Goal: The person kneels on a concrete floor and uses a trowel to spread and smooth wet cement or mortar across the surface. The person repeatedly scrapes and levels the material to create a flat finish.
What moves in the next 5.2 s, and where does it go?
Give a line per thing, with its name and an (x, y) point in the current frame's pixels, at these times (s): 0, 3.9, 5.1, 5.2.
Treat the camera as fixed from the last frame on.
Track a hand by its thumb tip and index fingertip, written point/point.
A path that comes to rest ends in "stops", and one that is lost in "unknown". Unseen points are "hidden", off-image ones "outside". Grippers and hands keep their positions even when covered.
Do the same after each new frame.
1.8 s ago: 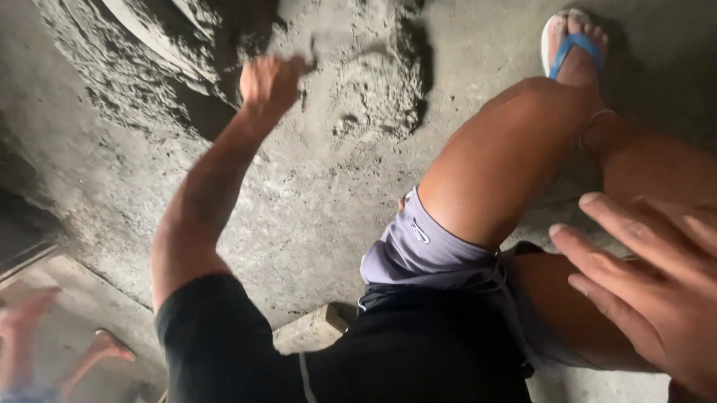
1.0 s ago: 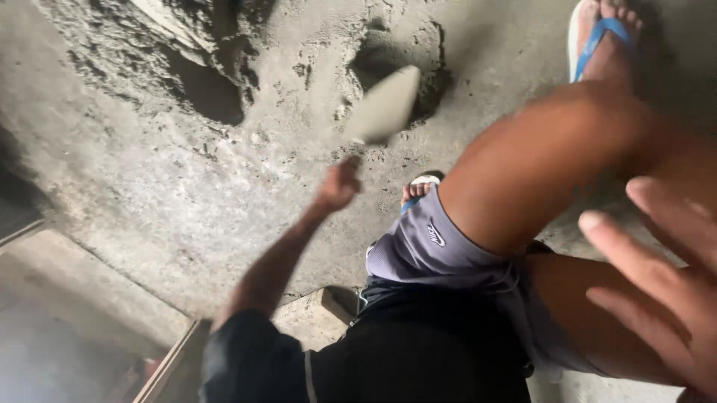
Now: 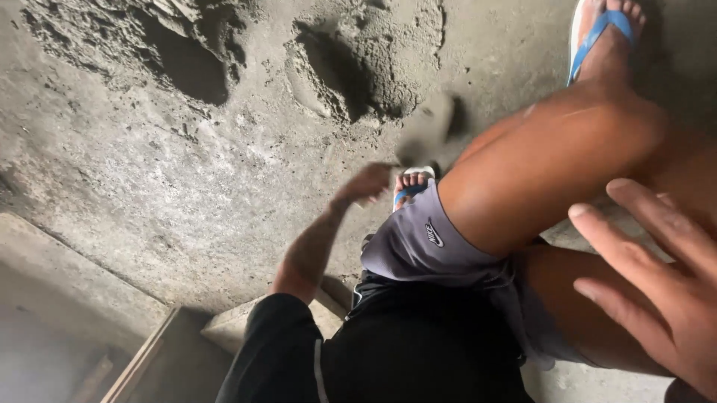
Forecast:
pointed steel trowel with wooden handle: (421, 137) (380, 133) (307, 94) (295, 90)
left hand: (389, 184)/(401, 173) (344, 178)/(350, 182) (342, 128)/(340, 129) (339, 143)/(333, 140)
right hand: (581, 275)/(578, 213) (508, 248)/(495, 199) unknown

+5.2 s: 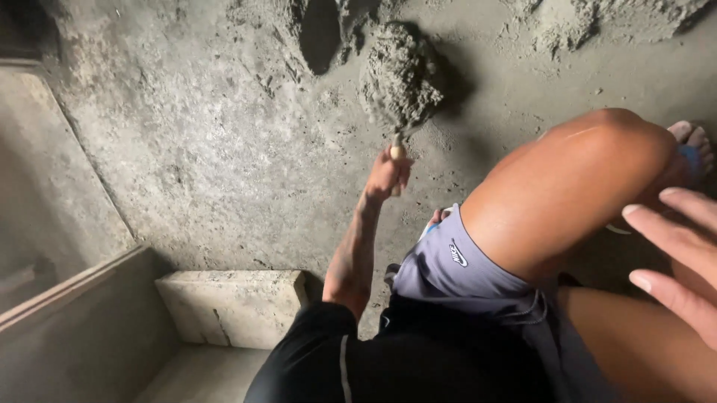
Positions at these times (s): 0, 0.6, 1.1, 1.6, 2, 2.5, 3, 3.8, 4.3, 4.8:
pointed steel trowel with wooden handle: (399, 101) (345, 168) (384, 104) (319, 145) (379, 99) (398, 117) (354, 152) outside (396, 126) (462, 82)
left hand: (411, 161)/(407, 157) (373, 199)/(370, 206) (392, 160)/(384, 158) (344, 183)/(341, 183) (358, 146)/(372, 143) (393, 153)/(397, 171) (363, 183)/(361, 195) outside (402, 186)/(396, 171) (461, 145)/(455, 147)
right hand: (641, 278)/(631, 216) (617, 290)/(616, 225) (601, 290)/(611, 228) (626, 319)/(626, 256) (631, 312)/(638, 251) unknown

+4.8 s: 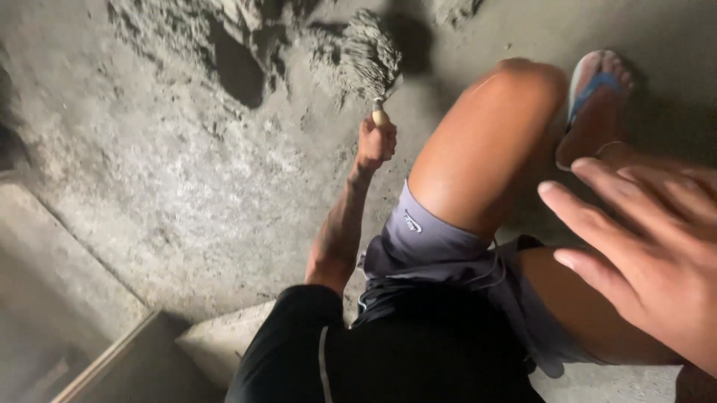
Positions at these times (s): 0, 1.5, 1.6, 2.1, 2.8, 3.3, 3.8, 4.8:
pointed steel trowel with wooden handle: (372, 69) (372, 22) outside outside (330, 74) (350, 48) (332, 144) (410, 7)
left hand: (394, 128)/(388, 132) (374, 83)/(364, 84) (372, 40)/(372, 48) (382, 48)/(375, 19) (333, 112)/(336, 103) (329, 85)/(333, 84) (349, 173)/(360, 181) (403, 89)/(400, 65)
right hand: (559, 244)/(553, 193) (604, 241)/(573, 196) (620, 245)/(585, 195) (574, 263)/(539, 213) (586, 244)/(578, 220) (575, 246)/(564, 224) (620, 272)/(583, 212) (582, 263)/(581, 207)

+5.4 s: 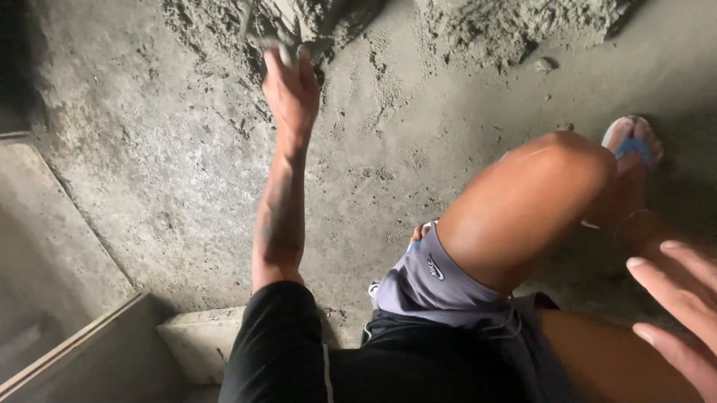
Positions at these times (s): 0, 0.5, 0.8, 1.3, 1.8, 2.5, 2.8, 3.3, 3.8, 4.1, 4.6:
pointed steel trowel with wooden handle: (258, 22) (337, 99) (313, 31) (354, 63) (333, 14) (339, 46) outside (350, 116) (330, 87) (366, 121) (385, 154)
left hand: (296, 53)/(291, 50) (324, 141)/(328, 133) (303, 89)/(311, 77) (339, 84)/(349, 77) (317, 83)/(330, 71) (323, 111)/(336, 90) (352, 41)/(357, 35) (305, 157)/(316, 150) (336, 138)/(336, 135) (329, 145)/(336, 146) (361, 164)/(360, 166)
right hand: (645, 331)/(636, 262) (633, 343)/(631, 274) (622, 339)/(616, 272) (617, 325)/(609, 263) (661, 283)/(613, 243) (634, 292)/(637, 241) (613, 295)/(584, 254) (612, 288)/(564, 261) (584, 284)/(558, 251) (548, 297)/(532, 259) (566, 312)/(555, 267)

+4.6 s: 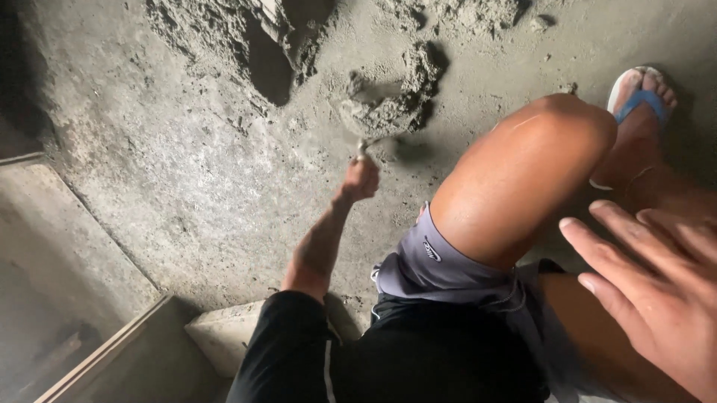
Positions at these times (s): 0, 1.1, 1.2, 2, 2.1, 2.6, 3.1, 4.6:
pointed steel trowel with wooden handle: (387, 137) (355, 69) (361, 62) (358, 103) (359, 114) (367, 125) (520, 80) (379, 141)
left hand: (363, 149)/(362, 151) (344, 107)/(343, 130) (351, 116)/(346, 129) (347, 143)/(346, 157) (354, 150)/(352, 166) (364, 164)/(365, 175) (507, 136)/(499, 141) (340, 174)/(347, 165)
right hand: (584, 271)/(568, 226) (600, 258)/(584, 222) (603, 264)/(583, 228) (582, 274)/(574, 233) (588, 272)/(578, 236) (593, 289)/(584, 253) (592, 294)/(590, 257) (549, 258)/(529, 212)

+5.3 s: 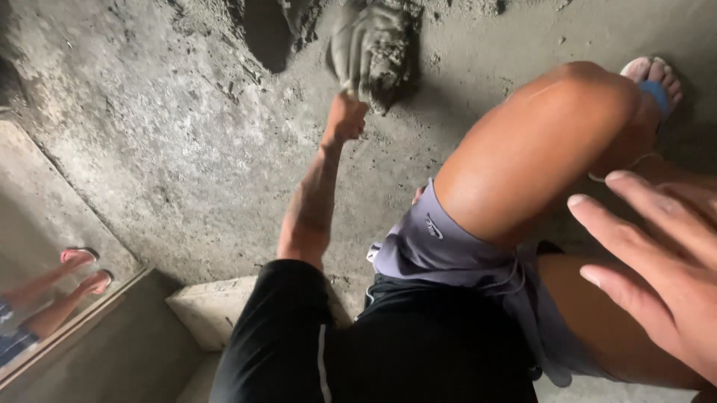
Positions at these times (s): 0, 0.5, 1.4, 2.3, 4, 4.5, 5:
pointed steel trowel with wooden handle: (354, 58) (368, 48) (359, 55) (399, 47) outside (355, 82) (450, 52)
left hand: (363, 100)/(361, 92) (372, 105)/(378, 124) (372, 121)/(366, 128) (397, 105)/(388, 113) (362, 67)/(357, 58) (352, 137)/(351, 128) (444, 114)/(427, 117)
right hand: (587, 263)/(580, 203) (610, 243)/(602, 182) (620, 257)/(615, 212) (597, 287)/(595, 239) (626, 292)/(590, 259) (613, 291)/(613, 253) (602, 297)/(616, 241)

